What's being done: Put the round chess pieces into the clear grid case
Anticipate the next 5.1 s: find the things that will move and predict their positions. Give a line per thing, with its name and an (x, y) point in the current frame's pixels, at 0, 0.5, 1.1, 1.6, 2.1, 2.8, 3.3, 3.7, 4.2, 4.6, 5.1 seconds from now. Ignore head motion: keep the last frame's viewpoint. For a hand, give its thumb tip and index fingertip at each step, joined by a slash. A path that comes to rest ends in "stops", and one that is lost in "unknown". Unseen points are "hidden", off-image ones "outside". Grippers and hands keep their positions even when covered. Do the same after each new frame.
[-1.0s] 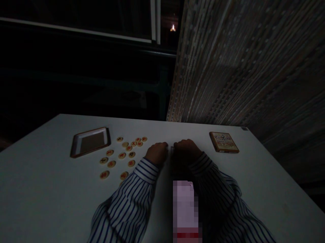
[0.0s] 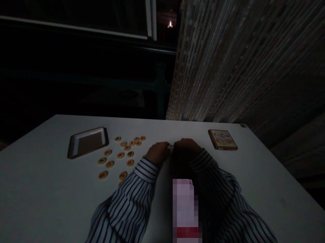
left hand: (168, 149)/(170, 146) (168, 149)/(171, 146) (168, 149)/(171, 147) (168, 149)/(171, 147) (166, 147)/(170, 144) (166, 142)/(169, 141) (167, 138)/(168, 139) (164, 134)/(165, 135) (165, 133)/(166, 134) (128, 131)/(129, 127) (85, 148)/(89, 144)
right hand: (177, 149)/(178, 148) (176, 149)/(177, 148) (175, 149)/(176, 148) (176, 149)/(176, 149) (179, 145)/(181, 143) (185, 136)/(187, 137) (185, 135)/(189, 137) (187, 135)/(184, 130) (186, 135)/(187, 136) (185, 137)/(184, 137) (173, 142)/(173, 143)

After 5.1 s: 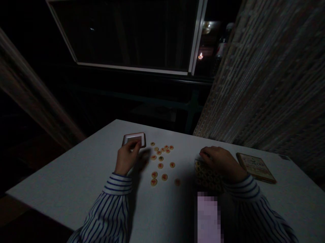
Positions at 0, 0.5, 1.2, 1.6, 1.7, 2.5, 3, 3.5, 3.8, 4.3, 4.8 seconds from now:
round wooden chess piece with dark character: (152, 144) (152, 144) (152, 144) (152, 143) (152, 143) (157, 144) (164, 152) (174, 154) (183, 154) (191, 156) (197, 153)
left hand: (141, 143)/(141, 141) (136, 152)/(137, 150) (138, 151)/(140, 150) (137, 151)/(140, 149) (137, 151)/(140, 149) (142, 150)/(144, 148) (159, 152)/(164, 157) (171, 153)/(175, 154) (181, 154)/(184, 154) (191, 154)/(193, 155) (200, 154)/(199, 155)
right hand: (203, 154)/(201, 155) (174, 146)/(175, 146) (153, 146)/(155, 144) (151, 145)/(154, 145) (151, 146)/(153, 145) (153, 147)/(156, 144) (161, 157)/(162, 151) (174, 160)/(172, 152) (182, 160)/(182, 153) (192, 161)/(190, 154) (199, 158)/(197, 153)

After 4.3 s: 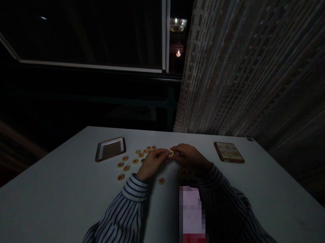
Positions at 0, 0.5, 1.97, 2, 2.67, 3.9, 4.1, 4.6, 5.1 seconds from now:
round wooden chess piece with dark character: (171, 153) (176, 150) (180, 146) (181, 145) (182, 147) hidden hidden hidden hidden
left hand: (170, 152)/(173, 153) (178, 150)/(178, 151) (179, 145)/(180, 144) (179, 145)/(181, 144) (180, 146)/(181, 147) (178, 155)/(179, 153) stops
right hand: (171, 159)/(170, 152) (178, 155)/(176, 150) (182, 150)/(181, 144) (182, 150)/(181, 144) (184, 151)/(182, 146) (190, 158)/(190, 156) stops

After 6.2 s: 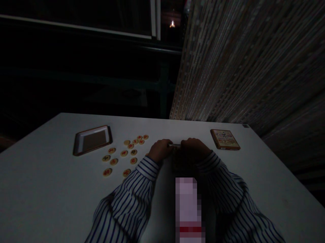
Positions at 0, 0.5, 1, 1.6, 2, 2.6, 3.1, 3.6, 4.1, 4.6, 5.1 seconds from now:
left hand: (174, 147)/(173, 145) (174, 147)/(173, 144) (174, 147)/(173, 145) (173, 147)/(173, 144) (173, 147)/(173, 144) (171, 143)/(171, 146) (170, 140)/(170, 143) (168, 138)/(168, 140) (152, 142)/(154, 142) (126, 156)/(127, 155) (94, 166)/(99, 162)
right hand: (185, 147)/(185, 146) (185, 147)/(185, 147) (185, 148)/(184, 147) (184, 148)/(185, 148) (184, 148)/(184, 148) (190, 141)/(192, 142) (189, 137)/(191, 139) (188, 138)/(189, 140) (184, 139)/(182, 137) (181, 143)/(182, 143) (166, 142)/(167, 141)

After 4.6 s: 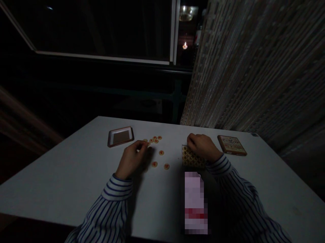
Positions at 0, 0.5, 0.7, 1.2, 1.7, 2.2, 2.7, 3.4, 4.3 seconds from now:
round wooden chess piece with dark character: (130, 151) (130, 151) (130, 151) (130, 151) (130, 151) (129, 152) (125, 148) (126, 147) (156, 148)
left hand: (149, 145)/(149, 146) (128, 150)/(130, 149) (120, 151)/(122, 149) (117, 157)/(118, 153) (127, 153)/(129, 150) (129, 154)/(130, 151) (126, 150)/(127, 147) (127, 149)/(127, 145) (159, 150)/(157, 145)
right hand: (189, 141)/(190, 141) (177, 138)/(178, 139) (169, 139)/(168, 138) (145, 147)/(145, 147) (136, 150)/(136, 151) (135, 151)/(135, 152) (137, 150)/(136, 150) (144, 149)/(140, 147) (171, 149)/(168, 143)

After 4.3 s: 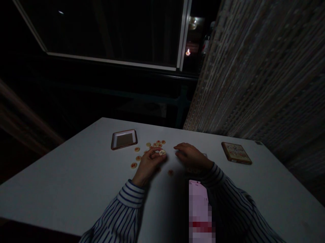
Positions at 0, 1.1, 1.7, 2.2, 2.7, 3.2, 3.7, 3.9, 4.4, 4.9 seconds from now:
round wooden chess piece with dark character: (162, 153) (184, 153) (185, 154) (186, 155) (186, 154) (186, 153) hidden hidden hidden hidden
left hand: (166, 156)/(162, 150) (187, 153)/(185, 152) (184, 154)/(185, 152) (186, 156)/(186, 153) (185, 155)/(186, 153) (185, 155)/(186, 153) (187, 160)/(188, 156) (188, 161)/(189, 158) stops
right hand: (177, 154)/(173, 148) (191, 153)/(187, 148) (189, 154)/(185, 152) (190, 156)/(186, 154) (190, 157)/(185, 153) (188, 158)/(186, 155) (199, 153)/(196, 150) (201, 154)/(199, 152) (203, 155)/(203, 154) (202, 156)/(203, 155)

